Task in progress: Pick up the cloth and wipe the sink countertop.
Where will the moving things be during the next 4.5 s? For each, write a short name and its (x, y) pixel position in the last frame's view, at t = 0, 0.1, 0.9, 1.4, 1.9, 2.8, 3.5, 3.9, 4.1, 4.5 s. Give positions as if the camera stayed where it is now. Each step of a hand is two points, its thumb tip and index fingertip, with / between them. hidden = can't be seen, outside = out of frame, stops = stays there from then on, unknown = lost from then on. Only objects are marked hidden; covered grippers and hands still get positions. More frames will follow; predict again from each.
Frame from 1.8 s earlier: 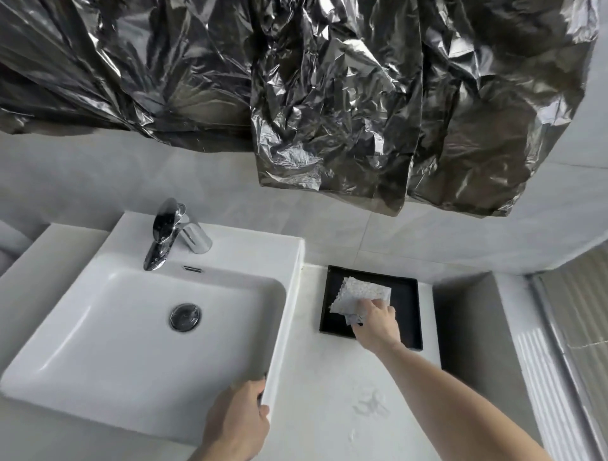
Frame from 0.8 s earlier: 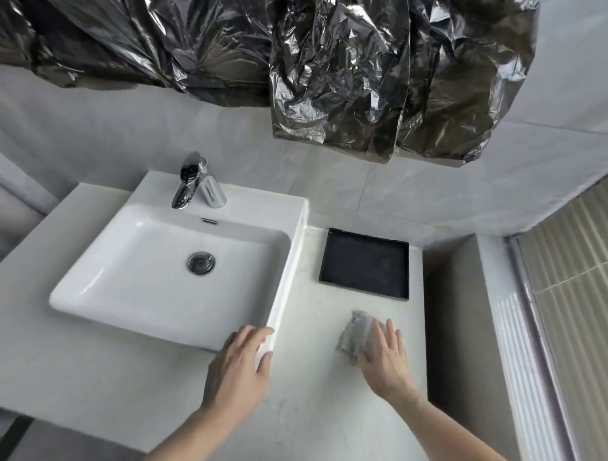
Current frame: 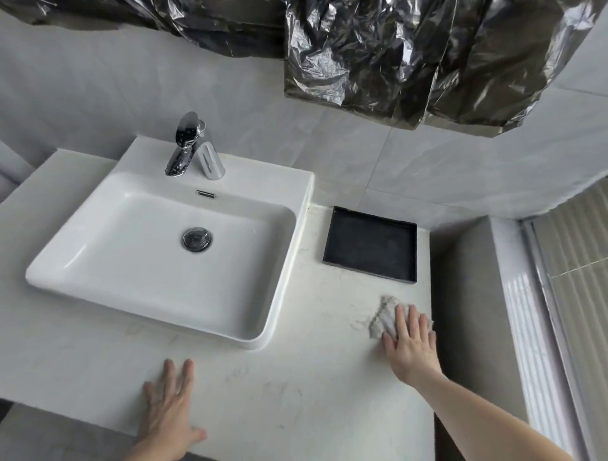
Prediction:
small grey-white cloth: (389, 319) (399, 319) (392, 302) (302, 300) (362, 319) (327, 331) (397, 359) (292, 387) (377, 388) (335, 395)
right hand: (388, 331)/(404, 307) (397, 331)/(415, 309) (402, 320)/(402, 297) (302, 313)/(306, 288) (371, 335)/(370, 315) (339, 347)/(333, 322) (409, 378)/(410, 349) (309, 403)/(305, 365) (386, 411)/(388, 375) (343, 414)/(336, 376)

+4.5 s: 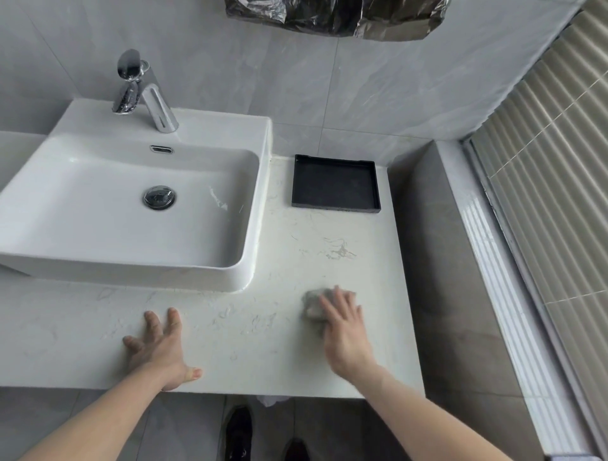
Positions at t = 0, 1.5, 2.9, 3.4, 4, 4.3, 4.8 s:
small grey-white cloth: (320, 305) (396, 356) (272, 344) (318, 323) (361, 323) (360, 332) (186, 365)
left hand: (206, 366)/(172, 305) (206, 368)/(174, 306) (203, 366)/(169, 304) (204, 364)/(169, 303) (204, 364)/(171, 302) (202, 364)/(171, 303) (74, 380)/(84, 335)
right hand: (330, 324)/(319, 294) (378, 362)/(386, 335) (254, 367)/(255, 330) (293, 335)/(314, 305) (350, 339)/(362, 310) (341, 341)/(363, 321) (166, 395)/(180, 353)

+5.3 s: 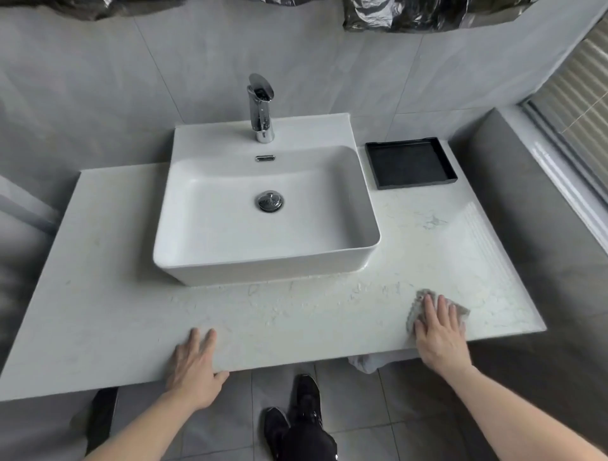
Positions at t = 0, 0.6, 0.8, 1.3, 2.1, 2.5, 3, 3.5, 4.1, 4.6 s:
small grey-white cloth: (434, 310) (320, 302) (340, 293) (392, 279) (328, 293) (238, 304) (301, 295) (252, 297) (213, 302) (283, 297)
left hand: (228, 365)/(211, 327) (223, 362)/(213, 324) (221, 366)/(212, 324) (210, 370)/(211, 324) (141, 353)/(133, 314) (133, 357)/(113, 307) (130, 358)/(108, 312) (122, 347)/(110, 317) stops
right hand: (420, 318)/(431, 295) (304, 326)/(309, 295) (329, 312)/(333, 283) (372, 287)/(390, 268) (307, 297)/(330, 278) (235, 326)/(228, 297) (282, 303)/(298, 281) (242, 315)/(245, 289) (194, 320)/(211, 291) (290, 313)/(282, 291)

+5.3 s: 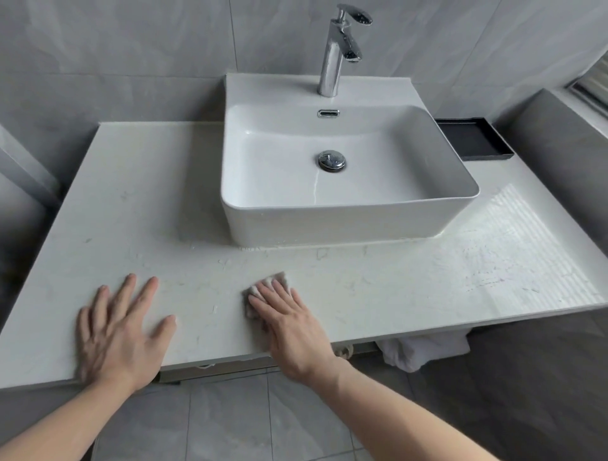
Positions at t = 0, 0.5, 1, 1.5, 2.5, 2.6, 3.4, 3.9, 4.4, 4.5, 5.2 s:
small grey-white cloth: (266, 295) (482, 276) (290, 302) (432, 267) (296, 293) (326, 290) (208, 316) (235, 302) (52, 340) (84, 336) (165, 287)
left hand: (168, 318)/(150, 283) (167, 318)/(150, 283) (166, 318)/(149, 282) (167, 319)/(149, 282) (166, 318)/(148, 282) (165, 318)/(148, 282) (152, 318)/(149, 284) (31, 294)/(28, 279) (22, 291)/(42, 284) (22, 291)/(42, 283) (21, 291)/(41, 278)
right hand: (274, 326)/(254, 289) (461, 283)/(470, 263) (277, 329)/(278, 294) (419, 276)/(425, 253) (293, 322)/(286, 288) (314, 315)/(316, 280) (212, 337)/(218, 299) (226, 321)/(251, 286) (65, 363)/(68, 322) (104, 354)/(100, 318) (152, 310)/(169, 274)

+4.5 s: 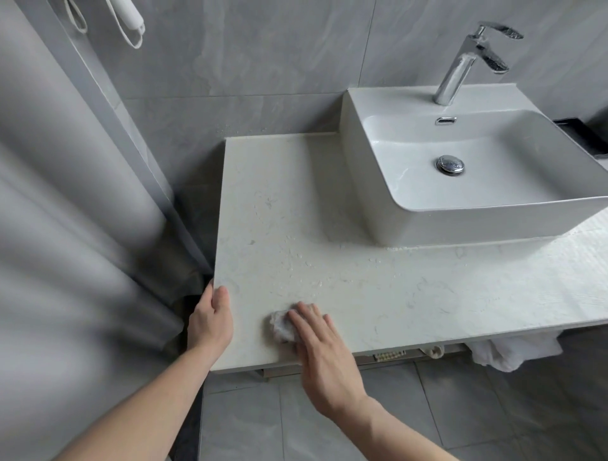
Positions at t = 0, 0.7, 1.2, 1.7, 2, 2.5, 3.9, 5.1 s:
small grey-white cloth: (284, 325) (341, 283) (244, 326) (431, 258) (344, 261) (324, 276) (323, 251) (338, 230)
right hand: (305, 341)/(293, 310) (335, 303)/(338, 272) (271, 349)/(247, 312) (430, 273)/(436, 251) (338, 281)/(346, 253) (337, 290)/(325, 268) (335, 261)/(324, 242) (341, 245)/(342, 227)

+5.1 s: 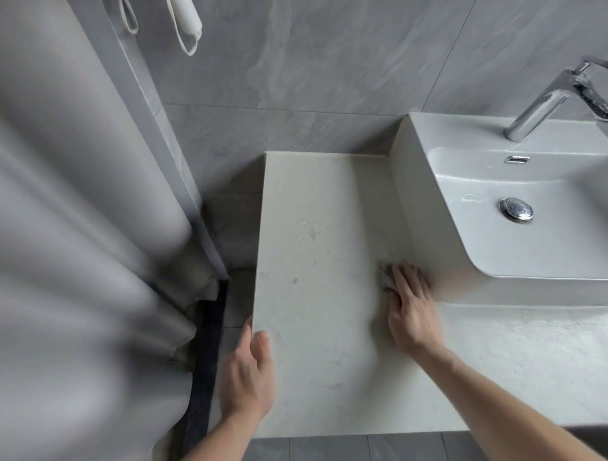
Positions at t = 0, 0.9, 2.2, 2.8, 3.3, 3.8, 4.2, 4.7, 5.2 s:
small grey-white cloth: (391, 276) (367, 257) (363, 241) (347, 239) (324, 223) (325, 207) (350, 196) (278, 216) (354, 175)
left hand: (258, 331)/(254, 318) (261, 327)/(250, 312) (263, 328)/(255, 315) (273, 268)/(257, 264) (271, 266)/(251, 261) (271, 264)/(255, 260) (272, 264)/(258, 261) (272, 263)/(257, 258) (272, 263)/(253, 257)
right hand: (395, 295)/(395, 271) (378, 265)/(367, 250) (367, 259)/(365, 235) (366, 249)/(354, 233) (330, 239)/(325, 217) (340, 215)/(325, 204) (349, 210)/(350, 193) (293, 224)/(278, 206) (354, 189)/(356, 173)

